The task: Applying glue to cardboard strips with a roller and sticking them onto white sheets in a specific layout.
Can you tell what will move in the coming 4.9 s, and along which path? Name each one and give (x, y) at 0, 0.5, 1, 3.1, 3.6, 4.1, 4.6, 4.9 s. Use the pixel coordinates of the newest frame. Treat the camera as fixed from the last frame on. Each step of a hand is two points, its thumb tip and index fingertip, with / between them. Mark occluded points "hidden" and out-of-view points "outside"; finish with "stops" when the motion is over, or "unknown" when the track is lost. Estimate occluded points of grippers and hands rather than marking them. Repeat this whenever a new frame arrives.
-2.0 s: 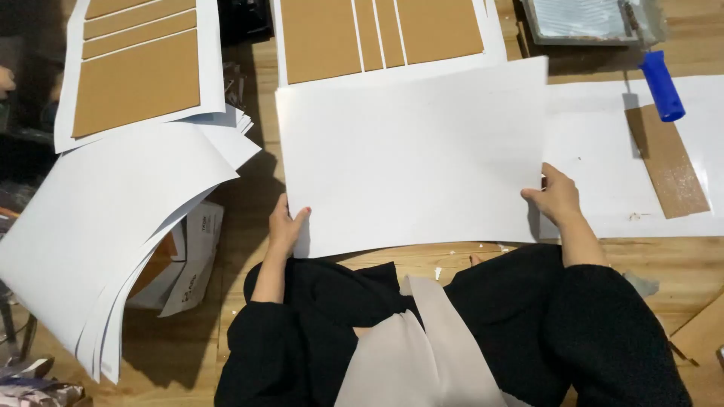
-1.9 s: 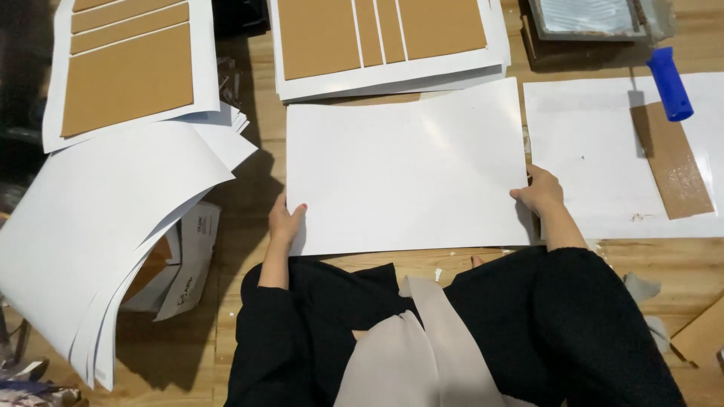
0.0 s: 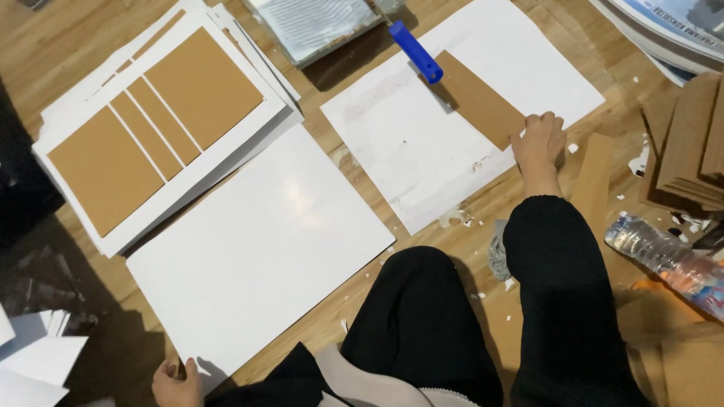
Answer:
rectangular cardboard panel: hidden hidden outside (580, 294) (418, 153) (412, 151) stops
glue roller with blue handle: (395, 27) (395, 27) (395, 27) (395, 27) (395, 27) (395, 27) (375, 21) (399, 62)
right hand: (518, 128)/(528, 124) (693, 189)/outside outside (640, 245)/(639, 236) (466, 130)/(465, 124) (460, 84)/(462, 58) (394, 54)/(385, 23) (444, 101)/(418, 70)

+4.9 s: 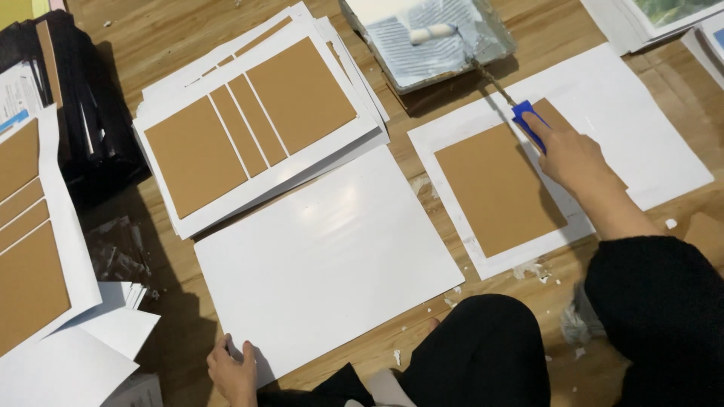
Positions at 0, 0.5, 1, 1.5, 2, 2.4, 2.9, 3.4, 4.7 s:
glue roller with blue handle: (511, 102) (615, 173) (605, 294) (592, 300) (578, 276) (592, 305) (681, 335) (605, 226) (701, 330)
right hand: (553, 150)/(528, 113) (658, 255)/(647, 190) (661, 377)/(634, 318) (663, 388)/(619, 331) (622, 348)/(596, 300) (660, 393)/(616, 335) outside (661, 297)/(627, 245) outside

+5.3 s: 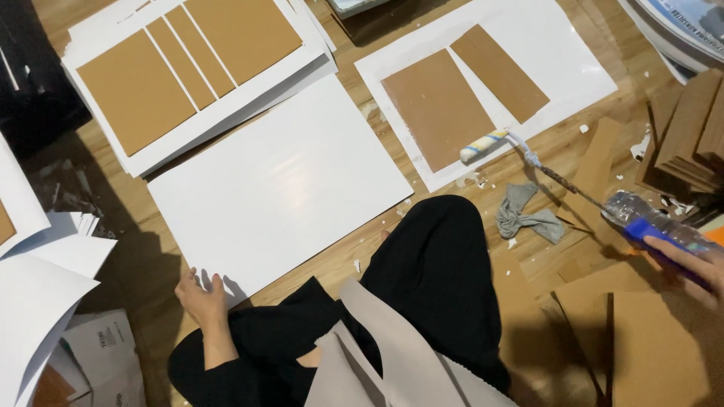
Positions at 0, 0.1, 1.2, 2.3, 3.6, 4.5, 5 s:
glue roller with blue handle: (613, 215) (604, 216) (567, 220) (608, 228) (457, 1) stops
right hand: (672, 275)/(651, 238) (659, 274)/(638, 236) (608, 278)/(586, 232) (654, 288)/(642, 244) (459, 113)/(490, 112) (464, 118)/(476, 125) (453, 117)/(479, 116)

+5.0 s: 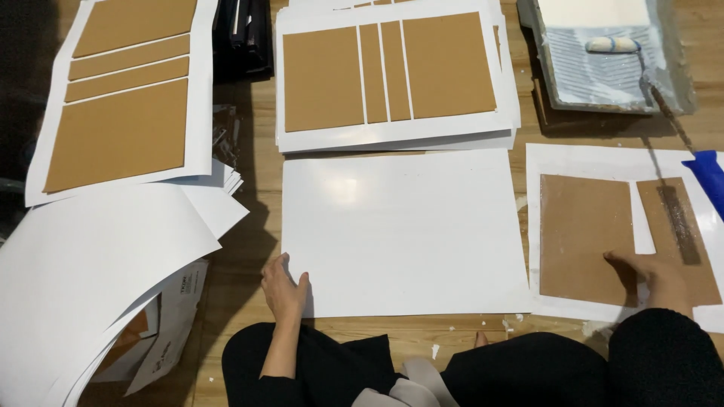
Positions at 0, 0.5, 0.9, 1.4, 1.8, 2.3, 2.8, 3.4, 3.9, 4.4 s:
rectangular cardboard panel: (587, 239) (595, 237) (534, 191) (366, 208) (354, 236) (337, 236) stops
left hand: (303, 274)/(285, 256) (301, 274)/(282, 257) (399, 255)/(403, 250) (356, 242)/(354, 244) (314, 247)/(312, 246) (303, 244)/(298, 248) stops
right hand: (604, 252)/(629, 263) (648, 256)/(660, 262) (566, 227)/(568, 233) (378, 239)/(385, 239) (400, 234)/(406, 230) (378, 229)/(384, 229) (377, 231)/(384, 231) (371, 231)/(379, 232) stops

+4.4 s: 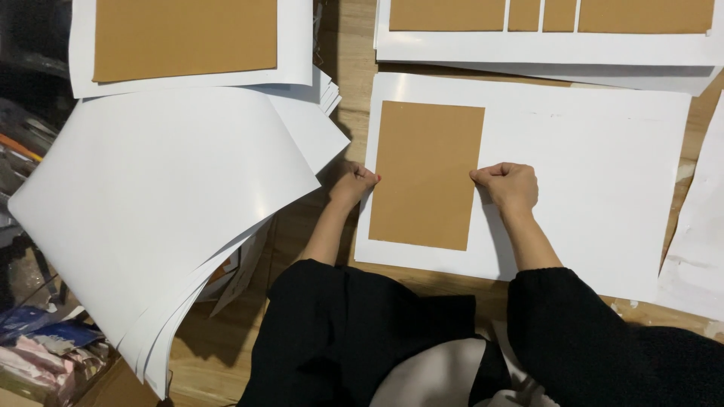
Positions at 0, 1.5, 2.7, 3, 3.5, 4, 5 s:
left hand: (377, 177)/(372, 180) (376, 175)/(370, 179) (378, 177)/(371, 180) (378, 179)/(370, 180) (379, 188)/(405, 142) (401, 208)/(399, 133) (407, 212)/(408, 139)
right hand: (477, 176)/(483, 175) (474, 173)/(483, 176) (475, 175)/(483, 177) (475, 175)/(483, 177) (472, 174)/(462, 151) outside outside

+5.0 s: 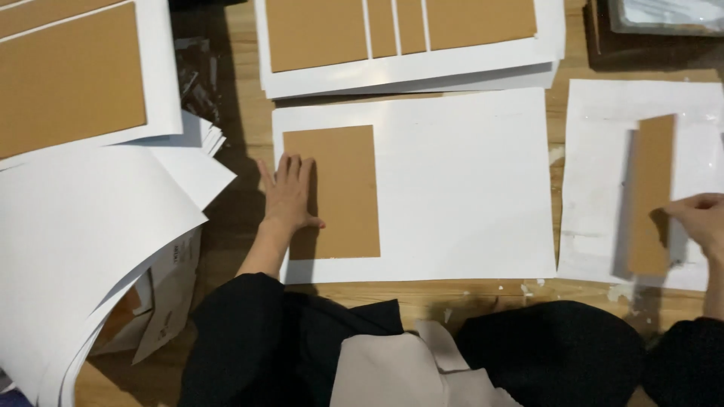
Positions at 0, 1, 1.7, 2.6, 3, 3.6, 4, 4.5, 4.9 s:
narrow cardboard strip: (652, 194) (397, 189) (400, 188) (398, 189) stops
left hand: (322, 229)/(310, 163) (380, 250)/(363, 186) (373, 256)/(355, 193) (366, 262)/(365, 202) (366, 262)/(366, 202) (381, 254)/(378, 201) stops
right hand: (636, 205)/(645, 202) (413, 201)/(414, 203) (416, 202)/(416, 204) (411, 201)/(412, 201) stops

